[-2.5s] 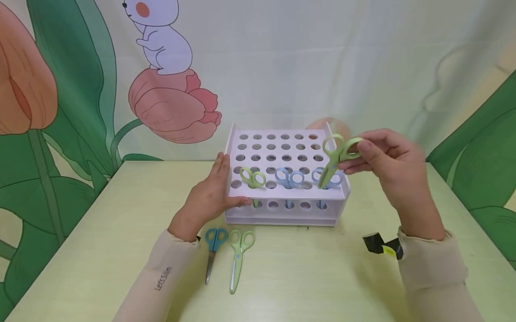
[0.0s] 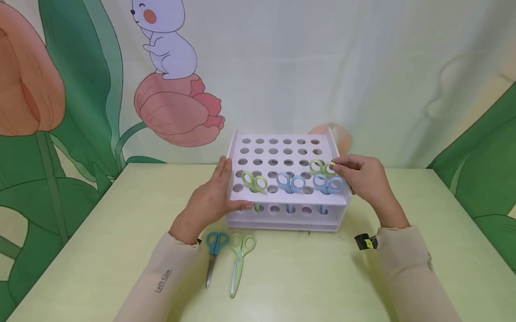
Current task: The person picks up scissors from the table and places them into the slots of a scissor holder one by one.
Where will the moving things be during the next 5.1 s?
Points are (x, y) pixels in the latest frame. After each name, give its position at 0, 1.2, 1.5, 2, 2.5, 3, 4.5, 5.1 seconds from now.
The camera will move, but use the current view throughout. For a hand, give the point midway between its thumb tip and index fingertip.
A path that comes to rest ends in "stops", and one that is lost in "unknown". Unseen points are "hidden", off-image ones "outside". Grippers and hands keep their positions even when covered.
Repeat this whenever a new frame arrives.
green scissors with blade cover: (239, 260) (239, 260) (239, 260) (239, 260) (239, 260) (239, 260) (264, 254) (285, 189)
left hand: (241, 181) (240, 178) (236, 173) stops
right hand: (326, 166) (317, 162) (295, 178) (262, 205) (254, 222) (250, 234) (261, 222) (294, 167)

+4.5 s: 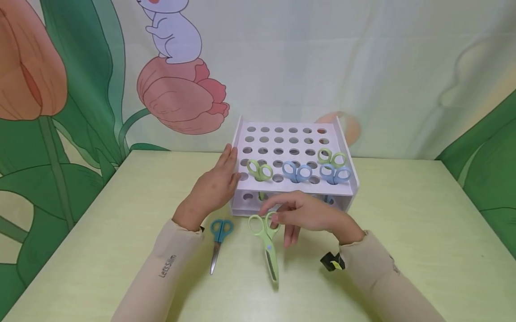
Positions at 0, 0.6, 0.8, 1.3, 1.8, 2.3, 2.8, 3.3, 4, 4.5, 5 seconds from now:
green scissors with blade cover: (268, 244) (292, 179) (302, 151) (308, 140) (298, 152) (294, 158) stops
left hand: (239, 161) (240, 162) (240, 161) (240, 161) (241, 161) (240, 161) (240, 161) (240, 161) (220, 179) (221, 213) (227, 221)
right hand: (266, 213) (301, 157) (317, 132) (316, 132) (305, 145) (299, 153) (319, 138) (337, 158) (330, 169) stops

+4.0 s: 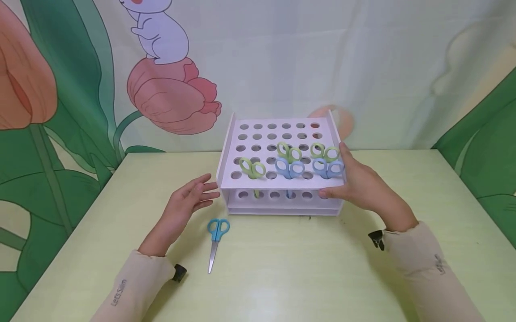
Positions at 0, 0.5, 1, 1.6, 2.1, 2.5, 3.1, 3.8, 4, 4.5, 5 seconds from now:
teal-handled scissors: (215, 241) (215, 241) (218, 241) (233, 238) (235, 233) (233, 221) (230, 218) (240, 223) (243, 220) (248, 206) (242, 172)
left hand: (214, 179) (217, 212) (223, 220) (223, 229) (223, 223) (224, 213) (224, 207) (234, 206) (236, 201) (239, 187) (229, 154)

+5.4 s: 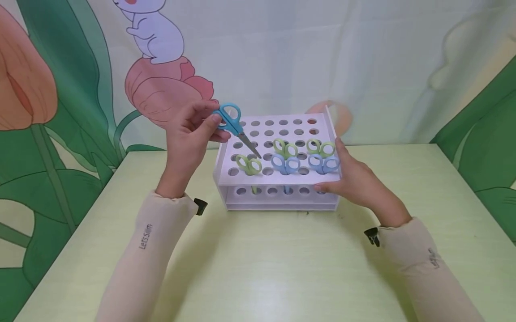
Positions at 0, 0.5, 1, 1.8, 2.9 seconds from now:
teal-handled scissors: (238, 131) (242, 134) (246, 145) (249, 151) (250, 152)
left hand: (224, 116) (234, 121) (241, 136) (246, 146) (249, 150)

